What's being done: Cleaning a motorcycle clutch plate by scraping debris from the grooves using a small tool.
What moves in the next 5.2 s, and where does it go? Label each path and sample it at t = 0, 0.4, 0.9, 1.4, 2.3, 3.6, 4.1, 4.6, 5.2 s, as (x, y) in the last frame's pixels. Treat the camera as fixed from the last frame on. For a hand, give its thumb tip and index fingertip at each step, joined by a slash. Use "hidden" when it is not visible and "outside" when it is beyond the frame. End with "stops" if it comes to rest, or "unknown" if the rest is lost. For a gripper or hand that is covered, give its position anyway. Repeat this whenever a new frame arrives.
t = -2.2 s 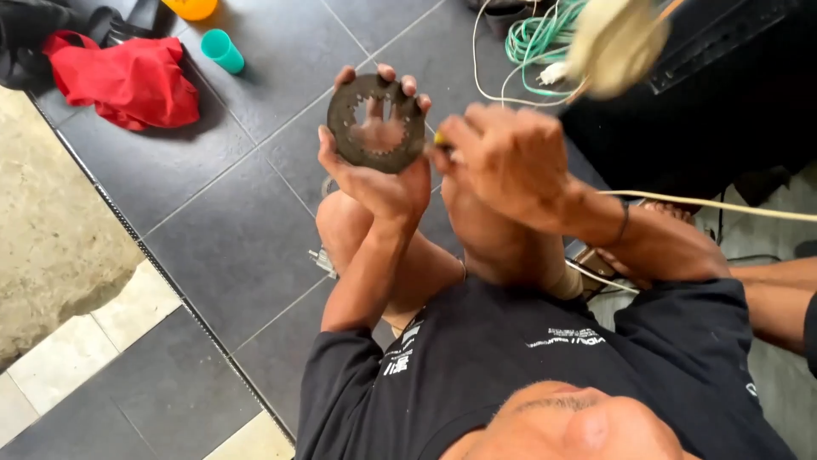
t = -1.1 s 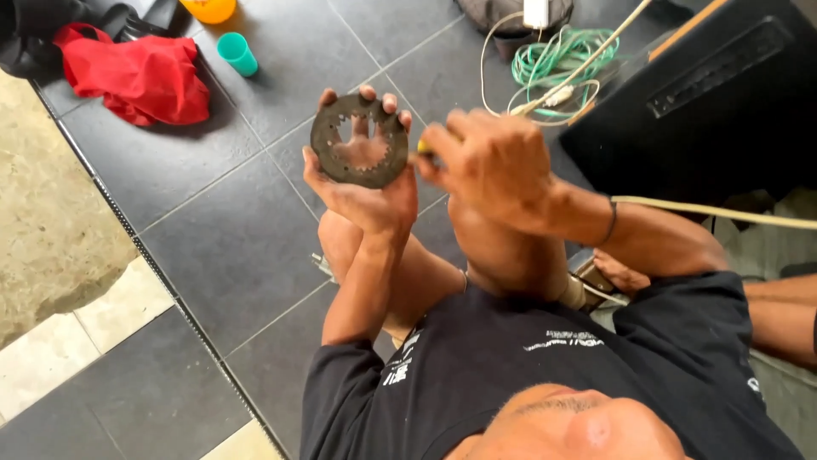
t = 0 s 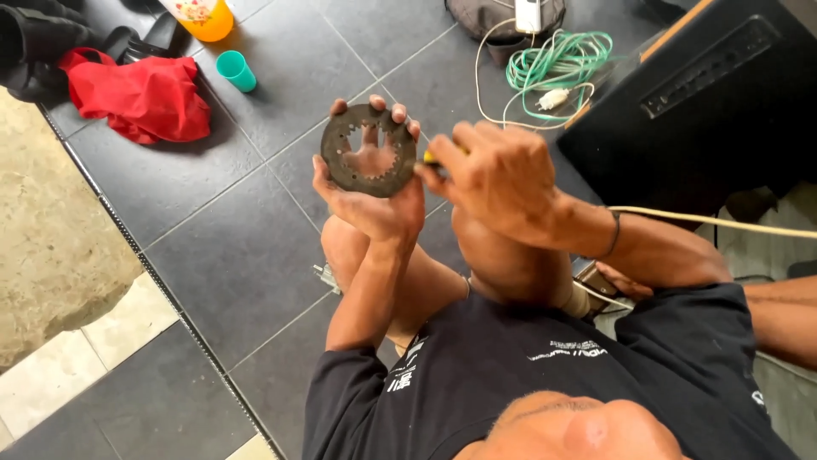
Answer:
small metal blade: hidden hidden hidden hidden hidden hidden (418, 152) (418, 164) (417, 179)
left hand: (311, 153)/(336, 100) (324, 154)/(343, 104) (329, 155)/(348, 103) (322, 160)/(340, 109) (323, 168)/(334, 116) (331, 165)/(345, 113) (327, 162)/(339, 111) (332, 165)/(344, 112) (328, 170)/(337, 115)

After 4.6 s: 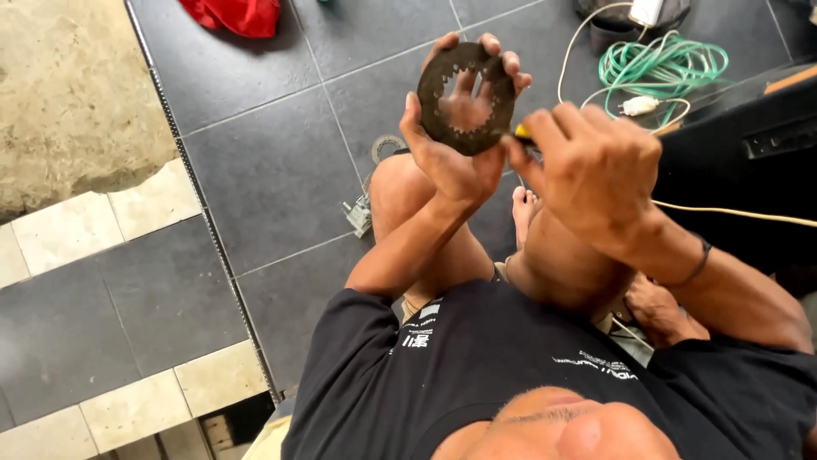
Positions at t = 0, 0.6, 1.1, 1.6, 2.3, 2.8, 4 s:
dark toothed clutch plate: (466, 98) (461, 101) (460, 88) (454, 105) (463, 118) (477, 101) (552, 96)
yellow utility knife: (523, 133) (520, 136) (529, 110) (526, 130) (614, 113) (557, 120) (584, 131)
small metal blade: (505, 121) (499, 137) hidden hidden hidden hidden (530, 175)
left hand: (417, 93)/(452, 35) (410, 98)/(444, 36) (409, 102)/(440, 37) (409, 110)/(429, 43) (406, 125)/(441, 53) (417, 115)/(452, 42) (377, 204)/(359, 188)
right hand: (515, 114)/(553, 121) (514, 117)/(549, 124) (507, 121)/(543, 125) (511, 114)/(551, 121) (584, 106)/(599, 107) (522, 132)/(537, 125) (592, 104)/(583, 110)

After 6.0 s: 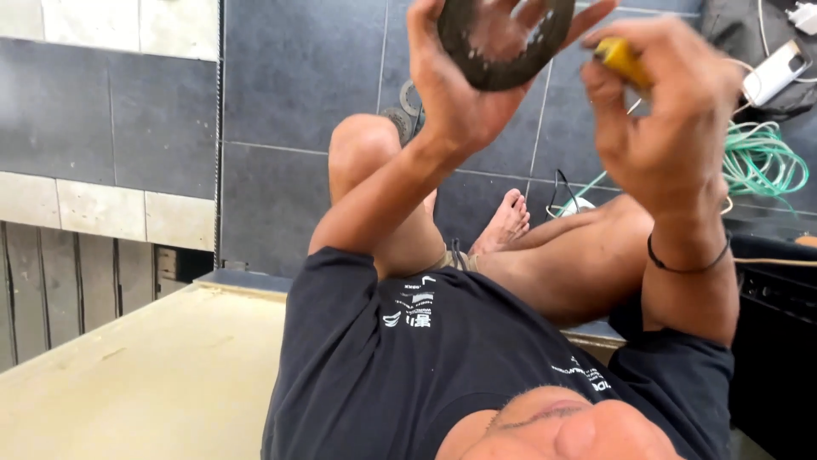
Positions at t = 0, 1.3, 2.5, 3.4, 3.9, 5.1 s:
dark toothed clutch plate: hidden (549, 48) outside (609, 88) (611, 100) (539, 86)
yellow utility knife: (620, 60) (596, 114) hidden (701, 85) (676, 101) (592, 95)
small metal blade: hidden (574, 97) hidden (660, 54) hidden hidden
right hand: (586, 50)/(594, 36) (584, 107)/(602, 112) outside/(792, 51) (662, 51)/(694, 50) (641, 65)/(664, 68) (539, 69)/(559, 64)

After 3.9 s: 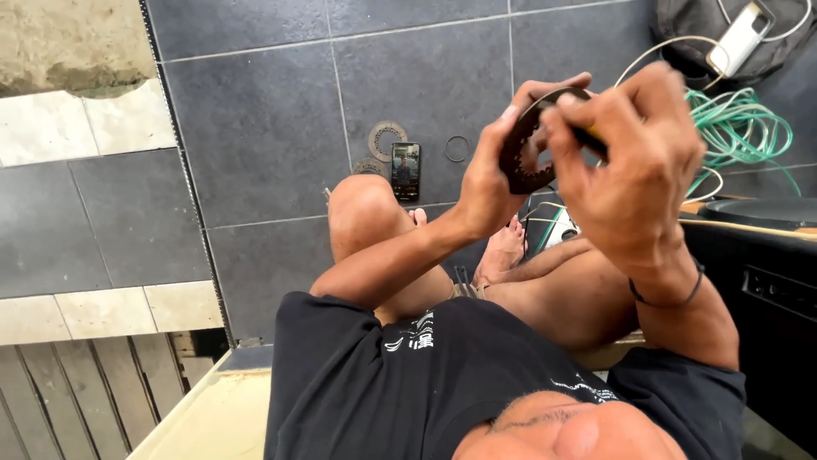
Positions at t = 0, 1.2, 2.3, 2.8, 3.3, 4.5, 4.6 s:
dark toothed clutch plate: (536, 141) (465, 142) (521, 143) (520, 142) (478, 89) (491, 120) (493, 119)
yellow utility knife: (590, 135) (509, 148) (562, 144) (570, 126) (566, 108) (548, 103) (548, 105)
left hand: (519, 114)/(579, 85) (444, 110)/(494, 78) (491, 117)/(551, 89) (489, 118)/(552, 80) (488, 78)/(486, 18) (530, 102)/(526, 96) (532, 106)/(531, 97)
right hand: (552, 108)/(572, 109) (461, 130)/(475, 125) (529, 99)/(558, 117) (527, 119)/(547, 104) (567, 71)/(548, 58) (540, 118)/(547, 126) (544, 120)/(553, 131)

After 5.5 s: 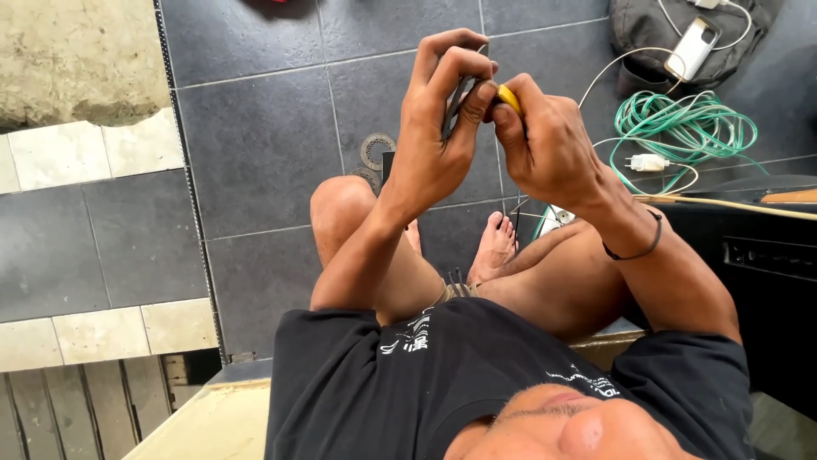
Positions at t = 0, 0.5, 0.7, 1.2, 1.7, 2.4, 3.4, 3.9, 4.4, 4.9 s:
dark toothed clutch plate: (460, 97) (450, 79) (447, 74) (440, 93) (449, 83) (475, 103) (444, 133) (477, 172) (495, 165) (492, 175)
yellow utility knife: (508, 100) (498, 96) (505, 105) (524, 149) (489, 187) (486, 130) stops
small metal blade: hidden hidden hidden hidden hidden (519, 104) (453, 108) (500, 133) (509, 133) (510, 135)
left hand: (493, 88)/(494, 84) (477, 70)/(478, 60) (473, 67)/(472, 56) (444, 67)/(449, 63) (449, 57)/(456, 51) (514, 91)/(510, 79) (415, 116)/(447, 81) (460, 168)/(485, 117) (475, 154)/(520, 129) (472, 159)/(516, 139)
right hand: (493, 109)/(500, 109) (489, 119)/(476, 89) (499, 126)/(481, 87) (508, 143)/(508, 141) (490, 170)/(494, 162) (523, 110)/(534, 109) (462, 121)/(456, 104) (500, 141)/(513, 133) (513, 137)/(526, 137) (513, 142)/(528, 145)

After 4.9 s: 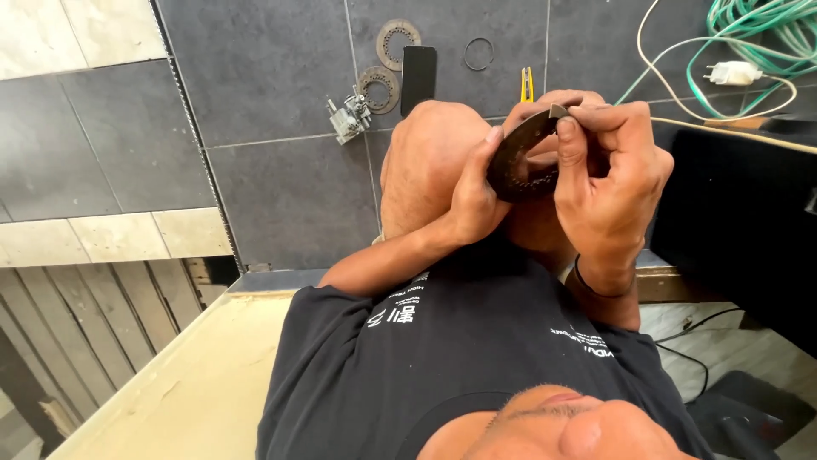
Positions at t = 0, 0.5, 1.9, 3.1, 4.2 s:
dark toothed clutch plate: (527, 156) (503, 162) (511, 160) (508, 162) (510, 166)
small metal blade: (558, 112) (527, 125) (514, 135) (521, 125) (523, 136)
left hand: (502, 134)/(566, 108) (471, 151)/(536, 116) (478, 145)/(514, 149) (479, 142)/(531, 127) (481, 148)/(528, 137)
right hand: (562, 122)/(582, 130) (535, 133)/(548, 132) (520, 142)/(528, 142) (524, 135)/(530, 135) (527, 144)/(534, 148)

